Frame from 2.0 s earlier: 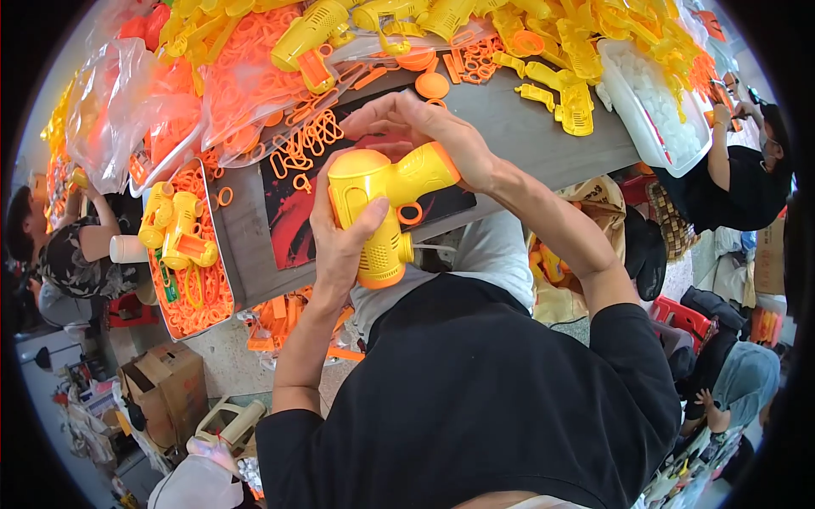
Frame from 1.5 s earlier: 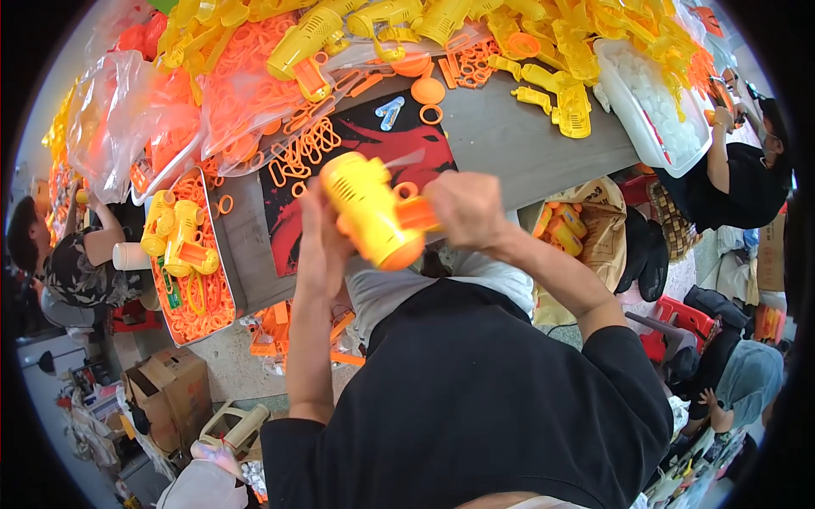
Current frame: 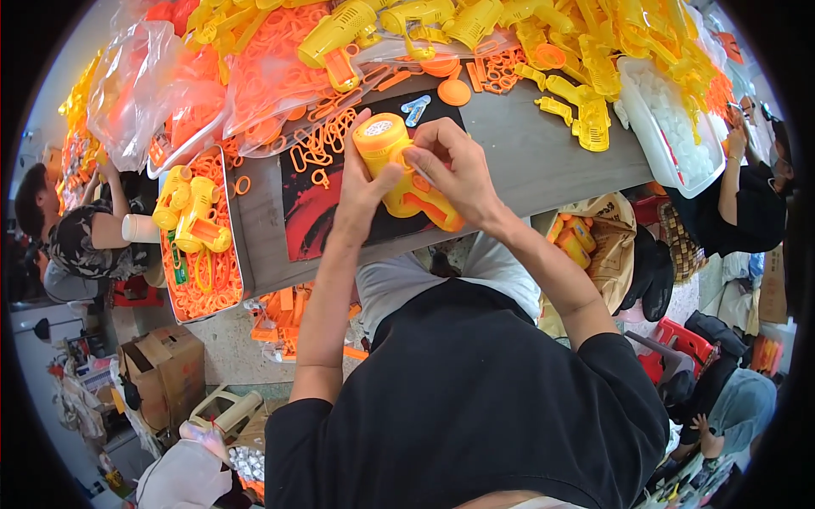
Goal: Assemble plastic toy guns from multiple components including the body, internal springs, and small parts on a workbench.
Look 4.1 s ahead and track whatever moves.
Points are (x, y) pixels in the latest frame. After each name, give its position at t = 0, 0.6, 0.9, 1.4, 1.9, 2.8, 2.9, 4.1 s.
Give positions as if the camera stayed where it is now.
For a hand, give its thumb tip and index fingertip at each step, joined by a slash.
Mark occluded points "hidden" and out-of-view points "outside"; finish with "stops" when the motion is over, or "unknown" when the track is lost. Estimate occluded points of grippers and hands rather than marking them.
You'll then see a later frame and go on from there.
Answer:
yellow toy gun: (397, 165) (403, 162) (403, 172) (400, 177) (389, 187) (419, 171) (416, 174) (416, 162)
thin orange plastic loop: hidden hidden hidden (284, 163) (406, 155) hidden hidden hidden
left hand: (404, 159)/(370, 115) (425, 145)/(381, 111) (427, 169)/(410, 121) (280, 177)/(277, 178) (396, 198)/(371, 155) (398, 172)/(389, 151) (398, 172)/(390, 152) (381, 163)/(381, 149)
right hand: (410, 155)/(419, 143) (432, 147)/(413, 135) (429, 141)/(423, 138) (439, 139)/(441, 119) (393, 165)/(396, 158) (414, 118)/(418, 112) (412, 133)/(414, 124) (427, 182)/(432, 173)

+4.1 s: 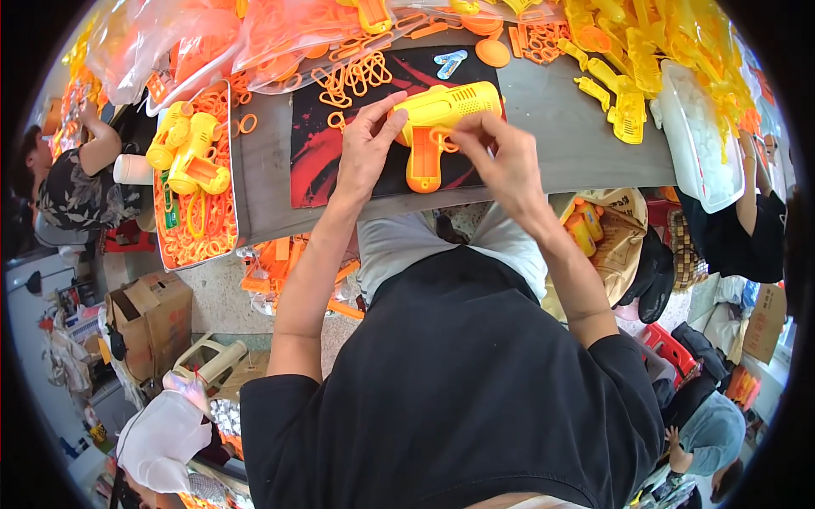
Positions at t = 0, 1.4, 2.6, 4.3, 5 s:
yellow toy gun: (439, 117) (447, 108) (459, 105) (450, 109) (446, 113)
blue and white sticker: (448, 69) (456, 63) (495, 83) (452, 91) (442, 97)
left hand: (402, 113)/(402, 99) (423, 109)/(408, 89) (434, 115)/(425, 85) (441, 107)/(435, 90) (431, 117)/(446, 101)
right hand: (452, 138)/(457, 130) (468, 51)/(473, 53) (509, 76)/(514, 85) (484, 95)/(468, 77) (451, 102)/(456, 78)

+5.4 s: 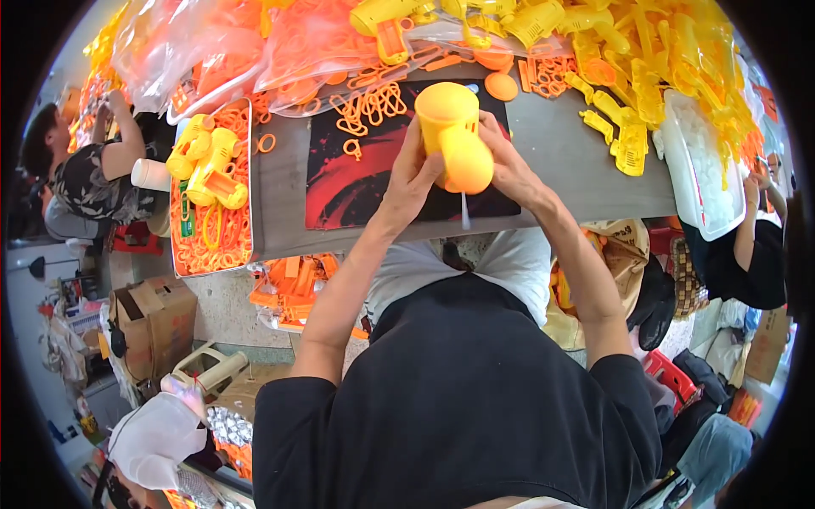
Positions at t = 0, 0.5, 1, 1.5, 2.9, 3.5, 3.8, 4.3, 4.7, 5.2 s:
yellow toy gun: (453, 137) (433, 150) (432, 151) (444, 153) (436, 155) (436, 155) (450, 148) (462, 144) stops
blue and white sticker: (471, 88) (471, 88) (471, 88) (471, 88) (456, 89) (460, 104) (487, 121) (495, 125) (462, 133) (457, 134)
thin orange plastic loop: hidden (334, 125) (335, 124) (458, 119) hidden hidden hidden hidden hidden hidden
left hand: (443, 149)/(424, 102) (339, 129)/(335, 119) (341, 127)/(334, 122) (418, 134)/(414, 123) (452, 93)/(442, 75) (455, 121)/(448, 113) (430, 149)/(425, 124) (447, 144)/(441, 129) stops
right hand: (463, 155)/(455, 110) (449, 142)/(450, 109) (434, 121)/(435, 93) (444, 128)/(448, 121) (465, 99)/(469, 89) (475, 99)/(474, 105) (507, 118)/(510, 121) (508, 125)/(515, 129) (480, 133)/(485, 124) (476, 124)/(467, 107)

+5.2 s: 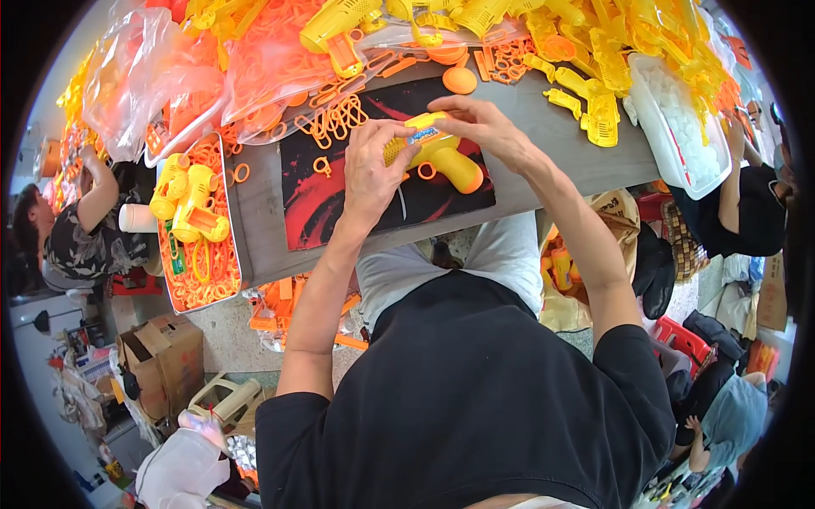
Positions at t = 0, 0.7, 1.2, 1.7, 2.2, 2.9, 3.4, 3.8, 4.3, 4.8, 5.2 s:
yellow toy gun: (433, 145) (502, 199) (579, 258) hidden hidden hidden hidden hidden hidden hidden hidden
yellow toy gun: (169, 185) (169, 185) (169, 185) (169, 185) (169, 185) (130, 240) (269, 189) (391, 129) (438, 140) (434, 135) (425, 103)
blue and white sticker: (423, 135) (526, 195) hidden hidden hidden hidden hidden hidden hidden hidden hidden
orange nozzle ring: (556, 47) (556, 47) (556, 47) (556, 47) (556, 47) (556, 47) (462, 132) (447, 146) (462, 126) (460, 119) (451, 80)
left hand: (415, 150)/(409, 134) (373, 174)/(368, 148) (396, 189)/(401, 175) (386, 214)/(385, 200) (151, 169)/(147, 178) (120, 249)/(128, 237) (277, 186)/(251, 157) (416, 150)/(389, 99) (460, 164)/(446, 107) (458, 162)/(447, 105) (450, 125)/(436, 81)
right hand: (441, 122)/(431, 107) (529, 214)/(537, 177) (596, 260)/(612, 259) (615, 131)/(622, 119) (617, 130)/(621, 119) (570, 77)/(572, 64) (481, 116)/(473, 113) (457, 160)/(446, 123) (468, 138)/(449, 96) (468, 133)/(452, 95) (457, 78)/(435, 60)

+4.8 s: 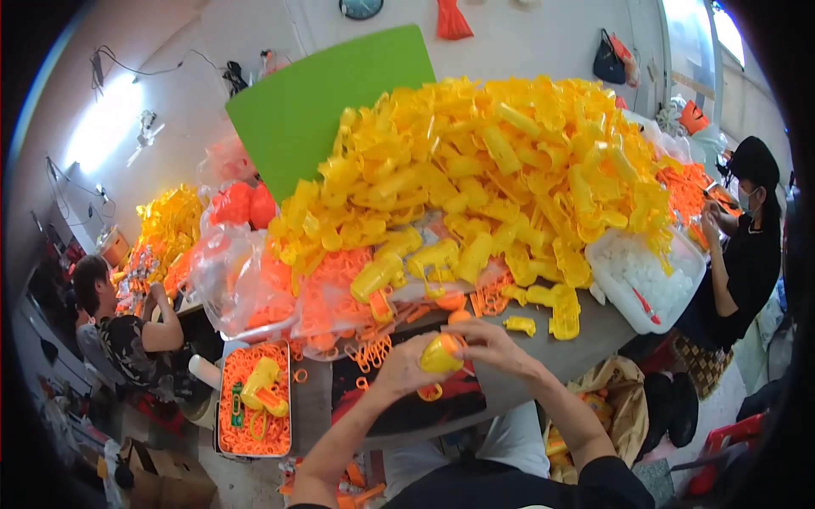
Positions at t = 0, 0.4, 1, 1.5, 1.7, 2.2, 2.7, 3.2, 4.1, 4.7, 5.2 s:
yellow toy gun: (438, 358) (431, 336) (431, 343) (437, 346) (434, 352) (449, 383) (349, 409) (377, 358) (404, 362) (417, 372) (414, 366)
orange nozzle ring: (455, 345) (449, 317) (448, 325) (457, 330) (454, 335) (476, 382) (322, 380) (354, 332) (372, 343) hidden hidden
small orange plastic strip: (419, 305) (419, 305) (419, 305) (419, 305) (419, 305) (419, 305) (424, 310) (429, 316) (414, 363) (404, 366) (397, 370)
left hand: (453, 375)/(444, 336) (446, 350)/(439, 319) (446, 356)/(435, 320) (451, 361)/(438, 306) (449, 367)/(443, 315) (454, 397)/(464, 357) (320, 402)/(346, 378) (354, 347)/(363, 332) (413, 374)/(377, 340) (420, 390)/(410, 352) (434, 380)/(411, 350)
right hand: (455, 355)/(445, 330) (447, 319)/(436, 305) (437, 318)/(438, 313) (446, 329)/(446, 316) (447, 338)/(446, 321) (447, 346)/(437, 357) (409, 303)/(423, 304) (429, 322)/(427, 317) (418, 372)/(423, 344) (430, 339)/(435, 323) (474, 308)/(473, 297)

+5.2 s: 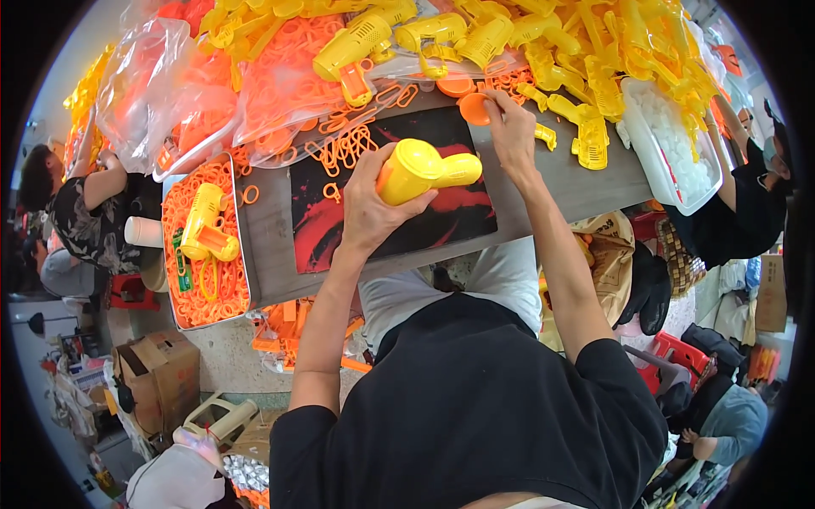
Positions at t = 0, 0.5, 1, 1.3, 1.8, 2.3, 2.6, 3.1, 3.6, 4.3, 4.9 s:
yellow toy gun: (414, 172) (466, 164) (486, 203) (458, 187) (375, 199) (361, 194) stops
yellow toy gun: (350, 51) (350, 51) (350, 51) (350, 51) (350, 51) (350, 51) (350, 51) (350, 51) (337, 27) (308, 193) (284, 191)
round orange cap: (475, 108) (459, 157) hidden hidden hidden hidden hidden hidden hidden hidden hidden
small orange plastic strip: (383, 178) (420, 168) hidden hidden hidden hidden hidden hidden hidden hidden hidden
clear plastic bag of orange parts: (288, 89) (288, 89) (288, 89) (288, 89) (278, 81) (289, 77) (291, 76) (293, 70) (296, 73) (302, 74) (301, 61)
left hand: (434, 193)/(404, 148) (460, 194)/(432, 131) (467, 237)/(467, 189) (478, 218)/(470, 159) (302, 128)/(289, 113) (270, 74)/(270, 66) (291, 114)/(291, 105) (278, 93)/(273, 90) (281, 93)/(276, 90) (274, 81)/(268, 79) (263, 74)/(258, 72)
right hand: (485, 106)/(484, 92) (468, 174)/(459, 149) (445, 180)/(439, 183) (462, 140)/(447, 155) (405, 160)/(396, 141) (324, 131)/(321, 121) (335, 121)/(334, 102) (341, 101)/(340, 84) (350, 50)/(347, 11) (292, 221)/(267, 214) (282, 113)/(277, 89)

